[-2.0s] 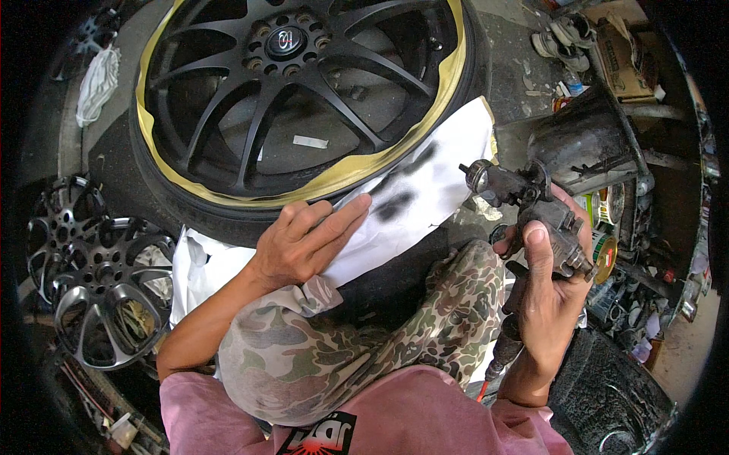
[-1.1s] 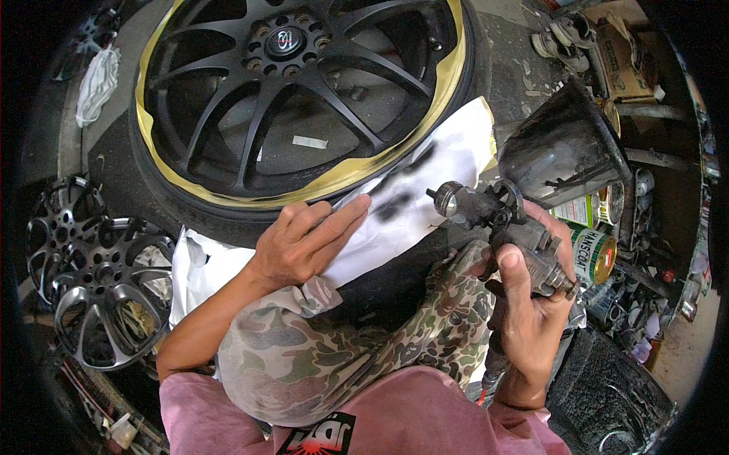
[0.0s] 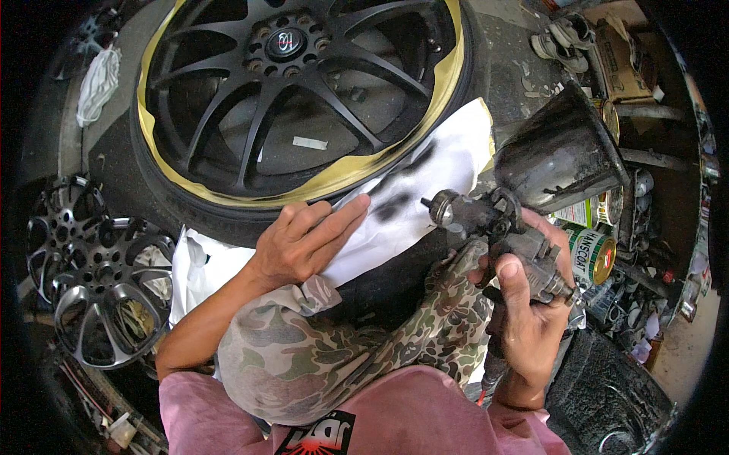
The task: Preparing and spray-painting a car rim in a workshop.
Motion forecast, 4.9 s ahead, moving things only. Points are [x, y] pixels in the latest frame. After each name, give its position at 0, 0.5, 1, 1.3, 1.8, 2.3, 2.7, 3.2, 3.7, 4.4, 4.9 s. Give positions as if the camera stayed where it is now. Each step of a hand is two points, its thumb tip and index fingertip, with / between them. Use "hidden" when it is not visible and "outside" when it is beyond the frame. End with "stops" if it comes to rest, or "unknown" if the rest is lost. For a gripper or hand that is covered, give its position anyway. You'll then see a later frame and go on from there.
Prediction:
spray gun with black paint cup: [527, 207] [545, 196] [513, 214] [482, 225] [445, 233] [422, 231] [370, 237] [417, 227] [496, 217] [563, 212] [525, 217]
white masking paper with black paint marks: [404, 197] [403, 196] [396, 203] [383, 207] [358, 218] [343, 225] [317, 229] [341, 226] [375, 216] [449, 233] [431, 230]
left hand: [341, 231]/[355, 210] [338, 233]/[352, 212] [329, 241]/[345, 221] [313, 247]/[325, 223] [285, 257]/[296, 230] [266, 257]/[277, 231] [251, 257]/[261, 231] [266, 256]/[277, 229] [282, 255]/[297, 226] [394, 255]/[424, 238] [391, 285]/[408, 246]
right hand: [502, 254]/[513, 215] [521, 235]/[530, 202] [485, 258]/[497, 220] [455, 277]/[469, 235] [420, 294]/[435, 247] [403, 288]/[423, 241] [356, 302]/[374, 244] [395, 290]/[415, 239] [461, 265]/[481, 223] [546, 232]/[555, 210] [511, 246]/[519, 226]

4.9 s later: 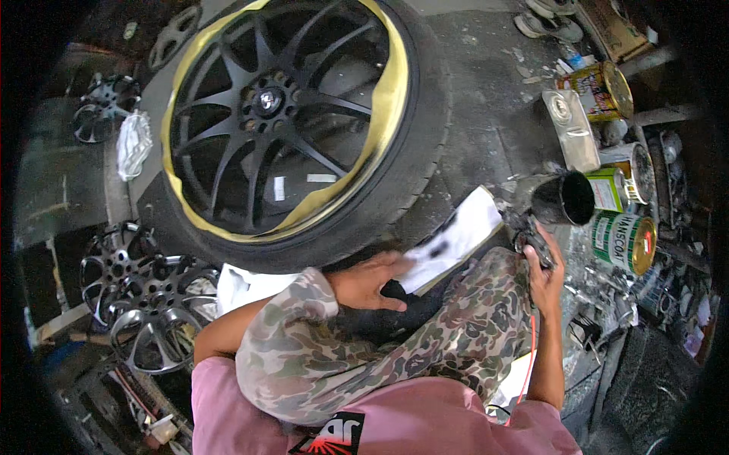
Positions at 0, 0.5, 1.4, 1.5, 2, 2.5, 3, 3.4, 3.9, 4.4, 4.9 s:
spray gun with black paint cup: [535, 214] [569, 237] [570, 215] [573, 211] hidden hidden hidden [568, 209] stops
black rim with tire and yellow masking tape: [279, 119] [279, 119] [279, 119] [279, 119] [293, 112] [299, 112] [294, 112] [290, 114] [288, 116] [283, 116] [281, 116]
left hand: [401, 300]/[416, 261] [303, 188]/[292, 143] [306, 178]/[318, 194] [307, 180]/[323, 198] [183, 220]/[179, 216] [197, 232]/[194, 229] [167, 174]/[170, 166] [149, 155]/[164, 147] [199, 235]/[208, 228] [159, 154]/[164, 152] [183, 220]/[192, 210]
right hand: [527, 248]/[534, 225] [559, 252]/[565, 236] [560, 228]/[573, 222] [565, 237]/[578, 233] [481, 65]/[484, 65] outside [443, 39]/[463, 71] [468, 55]/[470, 83] outside/[429, 15] [452, 108]/[449, 142] [432, 19]/[449, 49]

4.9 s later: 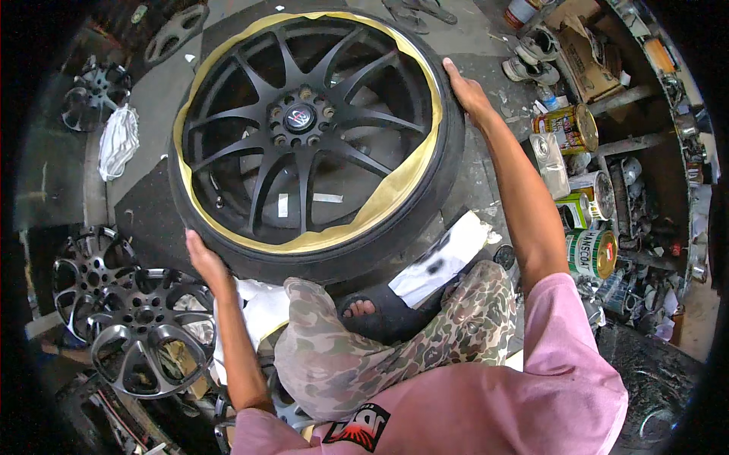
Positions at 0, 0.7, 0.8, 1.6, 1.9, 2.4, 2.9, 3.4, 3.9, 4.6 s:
white masking paper with black paint marks: [440, 259] [440, 259] [440, 259] [424, 273] [453, 276] [399, 277] [390, 254] [379, 260] [373, 269] [404, 234]
left hand: [183, 227]/[190, 219] [145, 168]/[145, 164] [147, 174]/[149, 169] [361, 223]/[356, 216] [366, 253]/[364, 240] [315, 312]/[335, 262] [323, 298]/[348, 271] [318, 293]/[326, 260] [292, 321]/[308, 271] [369, 299]/[355, 238]
right hand: [447, 65]/[450, 90] [472, 194]/[477, 199] [472, 204]/[483, 203] [449, 236]/[464, 227] [485, 253]/[494, 248] [475, 206]/[473, 199] [452, 193]/[455, 183] [428, 281]/[416, 228] [426, 245]/[407, 229] [468, 281]/[475, 255]

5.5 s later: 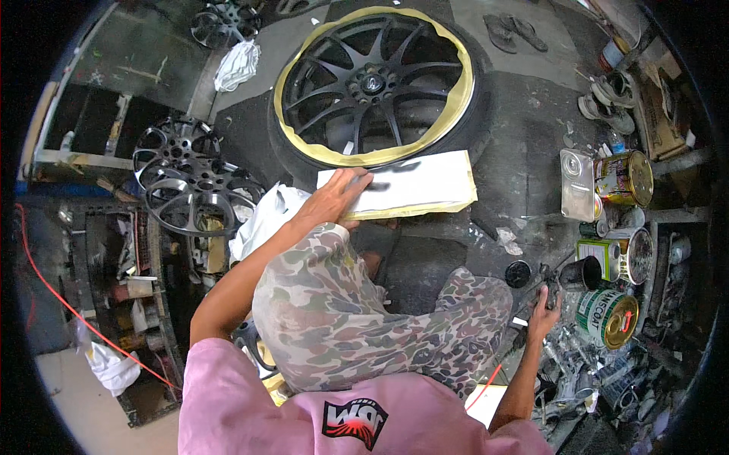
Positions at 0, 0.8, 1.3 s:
spray gun with black paint cup: [564, 281] [453, 197] [441, 185]
left hand: [353, 223]/[372, 175] [377, 229]/[376, 184] [372, 231]/[377, 182]
right hand: [544, 287]/[551, 283] [437, 237]/[460, 216] [429, 222]/[448, 198]

